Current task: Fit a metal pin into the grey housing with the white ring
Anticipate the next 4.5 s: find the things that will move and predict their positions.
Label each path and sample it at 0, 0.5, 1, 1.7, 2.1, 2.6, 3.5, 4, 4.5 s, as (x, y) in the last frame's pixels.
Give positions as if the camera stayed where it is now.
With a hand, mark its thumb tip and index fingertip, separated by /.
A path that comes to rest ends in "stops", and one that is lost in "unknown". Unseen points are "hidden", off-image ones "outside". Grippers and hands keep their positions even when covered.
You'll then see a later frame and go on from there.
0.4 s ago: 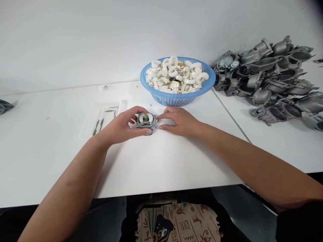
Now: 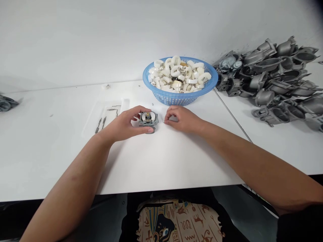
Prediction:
small metal pin: hidden hidden hidden (165, 127) (165, 125) (165, 124) (161, 122) (158, 114) (158, 113)
left hand: (151, 131)/(151, 114) (149, 125)/(152, 113) (149, 124)/(151, 114) (149, 129)/(149, 117) (148, 127)/(150, 116) (149, 127)/(150, 115) stops
right hand: (166, 122)/(167, 122) (174, 124)/(169, 128) (174, 125)/(167, 129) (166, 126)/(167, 124) (168, 122)/(169, 125) (168, 121)/(166, 124) (167, 121)/(163, 121) (163, 116)/(158, 115) (165, 114)/(160, 113)

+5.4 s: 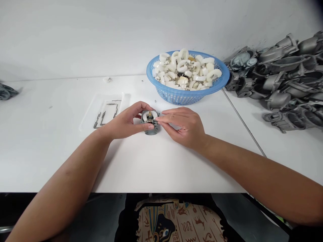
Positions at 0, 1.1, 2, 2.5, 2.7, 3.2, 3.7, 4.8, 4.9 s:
right hand: (164, 121)/(156, 122) (166, 120)/(163, 125) (168, 121)/(167, 128) (168, 121)/(166, 127) (166, 122)/(166, 128) (165, 123)/(164, 124) (164, 124)/(161, 118) (160, 124)/(157, 123) (161, 123)/(157, 124)

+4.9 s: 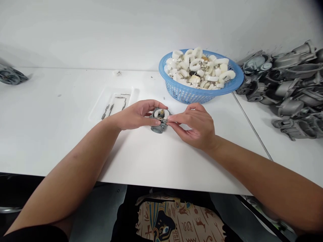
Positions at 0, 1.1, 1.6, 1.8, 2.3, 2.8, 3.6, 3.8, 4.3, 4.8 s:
right hand: (172, 119)/(170, 120) (171, 120)/(171, 123) (173, 120)/(173, 123) (172, 119)/(171, 122) (171, 118)/(171, 122) (170, 119)/(168, 124) (165, 127)/(167, 115) (161, 135)/(166, 107) (161, 137)/(165, 108) (161, 136)/(165, 111)

